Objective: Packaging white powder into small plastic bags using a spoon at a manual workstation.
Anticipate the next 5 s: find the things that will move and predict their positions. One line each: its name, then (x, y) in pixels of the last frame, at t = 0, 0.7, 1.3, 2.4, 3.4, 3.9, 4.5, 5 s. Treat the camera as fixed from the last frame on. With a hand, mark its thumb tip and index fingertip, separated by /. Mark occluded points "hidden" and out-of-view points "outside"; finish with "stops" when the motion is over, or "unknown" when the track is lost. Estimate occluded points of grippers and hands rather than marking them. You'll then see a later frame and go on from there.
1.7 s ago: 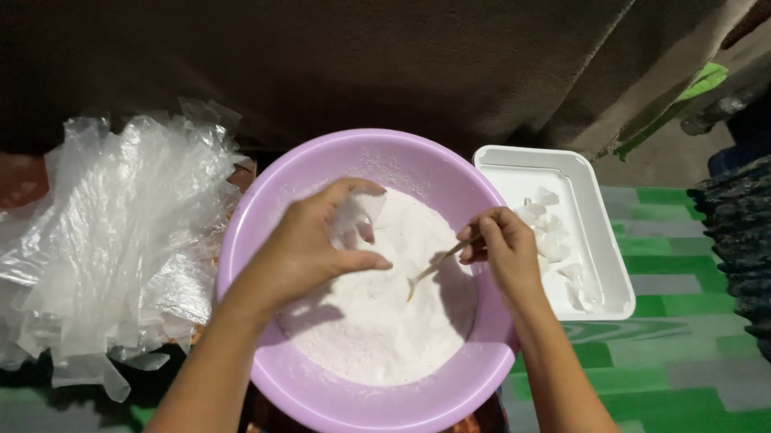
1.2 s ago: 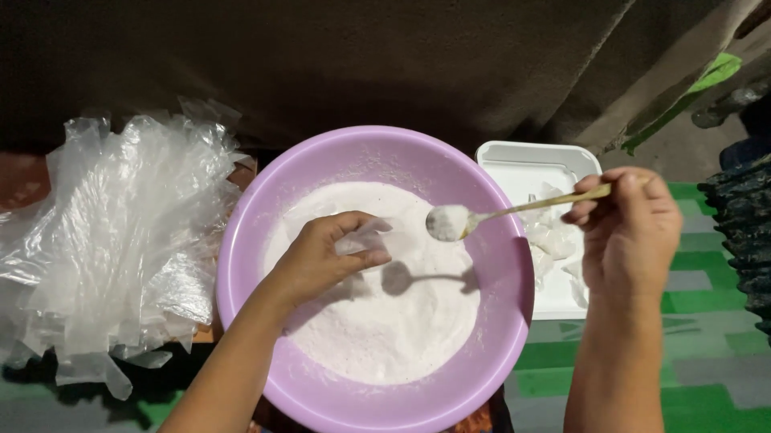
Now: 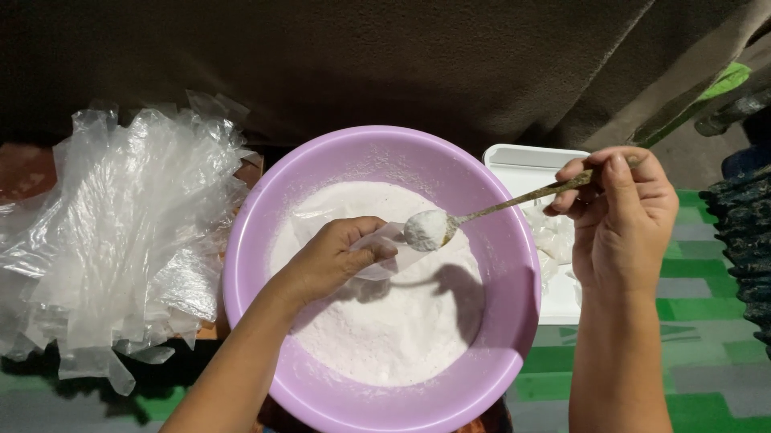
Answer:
gold metal spoon: (500, 206) (482, 202) (496, 220) (491, 237) (504, 197) (509, 203) (539, 174) (507, 200)
small clear plastic bag: (373, 253) (379, 243) (371, 250) (335, 245) (344, 277) (343, 258) (398, 270) (419, 244)
left hand: (390, 247)/(405, 248) (370, 208)/(391, 206) (379, 210)/(403, 209) (344, 210)/(342, 206) (348, 219)/(362, 221) (368, 215)/(370, 214) (415, 224)/(416, 222) (409, 193)/(407, 194)
right hand: (611, 153)/(595, 163) (585, 169)/(564, 161) (575, 181)/(560, 180) (572, 197)/(559, 198) (604, 153)/(591, 158) (606, 159)/(593, 165) (670, 108)/(654, 118) (628, 172)/(564, 185)

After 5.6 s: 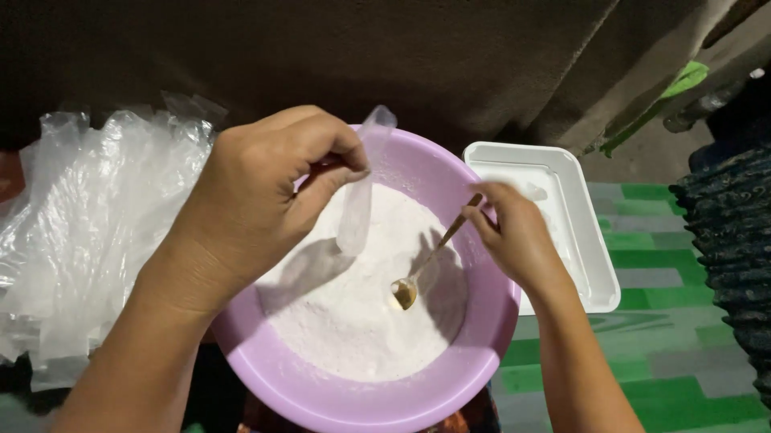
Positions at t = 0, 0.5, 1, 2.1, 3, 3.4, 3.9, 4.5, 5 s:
gold metal spoon: (436, 251) (405, 258) (405, 258) (405, 258) (405, 258) (405, 258) (403, 252) (398, 222) (405, 203)
small clear plastic bag: (361, 186) (393, 173) (383, 221) (381, 195) (410, 168) hidden hidden hidden hidden
left hand: (351, 165)/(358, 168) (411, 246)/(417, 219) (378, 242)/(370, 242) (370, 185)/(379, 166) (392, 177)/(403, 169) (383, 199)/(375, 171) (389, 220)/(385, 189) (113, 159)/(122, 152) (131, 133)/(129, 134)
right hand: (466, 208)/(466, 190) (400, 135)/(404, 143) (396, 237)/(366, 193) (414, 156)/(409, 123) (428, 168)/(427, 163) (478, 184)/(484, 168) (407, 201)/(413, 199) (416, 181)/(410, 186) (467, 161)/(462, 169)

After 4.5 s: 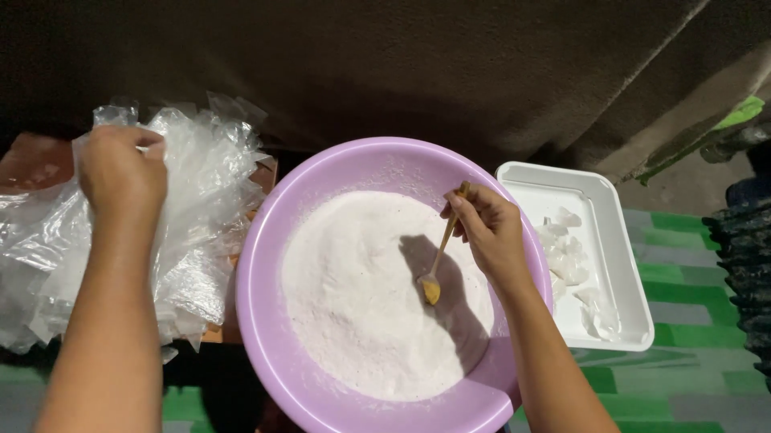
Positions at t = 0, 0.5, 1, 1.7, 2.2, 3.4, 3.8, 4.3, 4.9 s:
gold metal spoon: (443, 244) (459, 228) (464, 230) (528, 199) (518, 207) (539, 229) (543, 225) (503, 258) (529, 219)
small clear plastic bag: hidden (171, 137) (324, 191) (401, 217) (393, 228) (398, 270) (338, 274) (360, 264) (388, 267)
left hand: (152, 152)/(162, 145) (173, 129)/(171, 129) (358, 184)/(347, 145) (396, 221)/(404, 207) (398, 215)/(405, 207) (426, 238)/(432, 238) (416, 231)/(420, 241) (425, 256)/(424, 254) (422, 244)/(424, 249)
right hand: (451, 197)/(444, 202) (506, 181)/(499, 188) (512, 184)/(510, 181) (636, 164)/(630, 159) (614, 173)/(609, 169) (536, 167)/(530, 149) (574, 158)/(570, 151) (569, 214)/(568, 212) (588, 178)/(585, 175)

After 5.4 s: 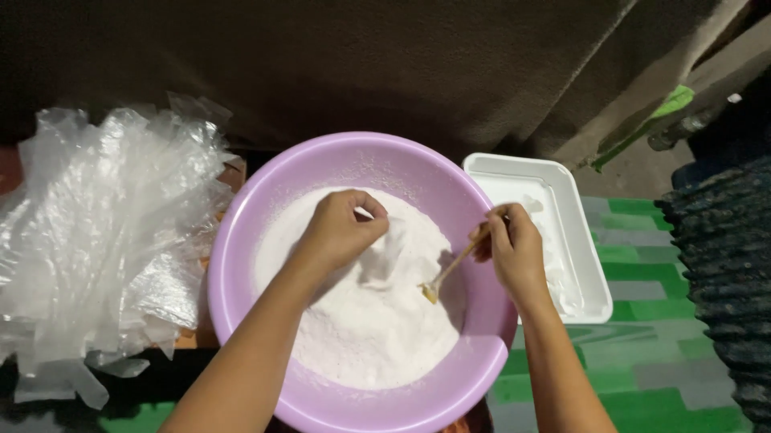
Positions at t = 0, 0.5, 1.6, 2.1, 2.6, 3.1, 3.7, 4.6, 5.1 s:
gold metal spoon: (458, 260) (484, 196) (418, 271) stops
small clear plastic bag: (373, 255) (382, 251) (385, 243) (396, 239) (416, 199) (422, 183) (378, 211) (372, 193) (375, 194)
left hand: (383, 230)/(382, 227) (384, 235)/(386, 233) (379, 211)/(379, 214) (376, 193)/(392, 194) (371, 196)/(415, 173) (373, 218)/(378, 225) (344, 213)/(341, 203) (366, 195)/(358, 176) (374, 196)/(376, 192)
right hand: (495, 215)/(487, 218) (581, 148)/(574, 145) (412, 217)/(406, 216) (421, 202)/(424, 202) (454, 153)/(458, 164) (506, 146)/(507, 150) (414, 237)/(416, 223) (375, 205)/(379, 191) (385, 199)/(388, 199)

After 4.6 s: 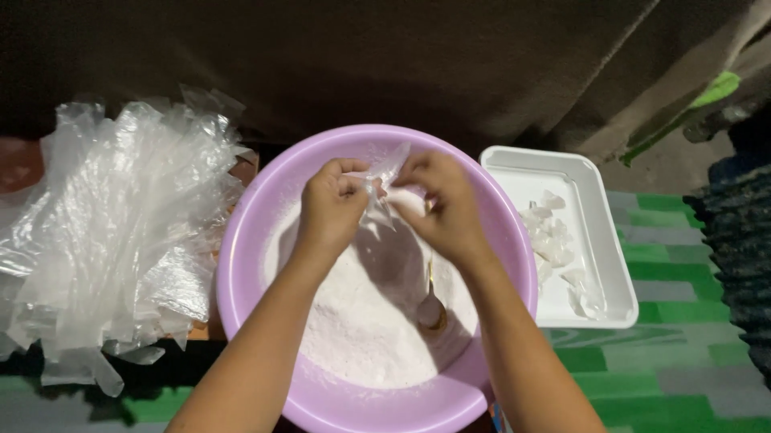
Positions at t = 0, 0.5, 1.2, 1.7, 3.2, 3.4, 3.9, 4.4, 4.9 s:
gold metal spoon: (430, 272) (430, 272) (430, 272) (430, 272) (431, 235) (437, 223) (440, 222) (426, 213) (470, 192)
small clear plastic bag: (383, 186) (386, 188) (388, 199) (541, 176) hidden hidden hidden hidden hidden
small clear plastic bag: hidden hidden hidden hidden hidden hidden (120, 216) (325, 224) (334, 231)
left hand: (377, 189)/(370, 170) (385, 190)/(387, 185) (396, 200)/(399, 184) (400, 239)/(403, 209) (130, 199)/(119, 208) (126, 204)/(104, 194) (130, 189)/(121, 194) (380, 187)/(366, 156) (366, 194)/(372, 173)
right hand: (386, 200)/(390, 185) (396, 194)/(400, 193) (401, 187)/(399, 179) (554, 169)/(556, 147) (433, 179)/(429, 180) (440, 174)/(448, 184) (457, 161)/(466, 179) (448, 165)/(445, 171) (543, 144)/(531, 146)

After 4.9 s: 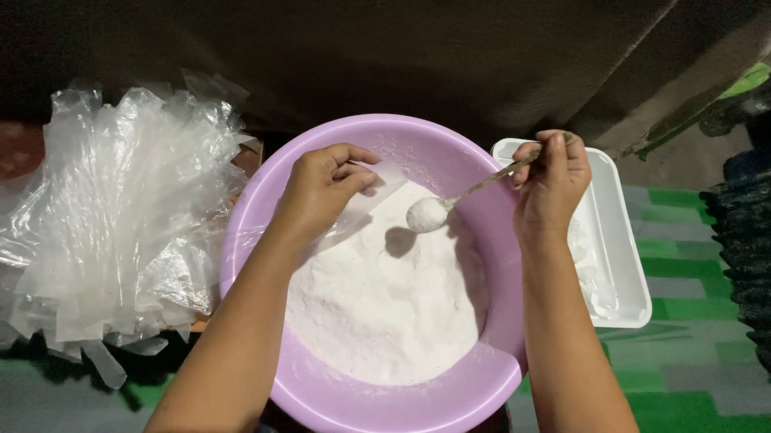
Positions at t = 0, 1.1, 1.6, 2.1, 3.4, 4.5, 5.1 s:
gold metal spoon: (479, 184) (496, 171) (497, 172) (496, 176) (474, 167) (439, 203) (481, 176)
left hand: (371, 184)/(378, 163) (375, 188)/(388, 166) (382, 201)/(400, 175) (378, 194)/(397, 171) (380, 190)/(392, 157) (371, 207)/(381, 162) (373, 206)/(373, 188)
right hand: (558, 135)/(546, 137) (595, 139)/(580, 138) (595, 138)/(579, 138) (593, 137)/(575, 138) (567, 118)/(549, 124) (465, 155)/(457, 162) (569, 139)/(557, 136)

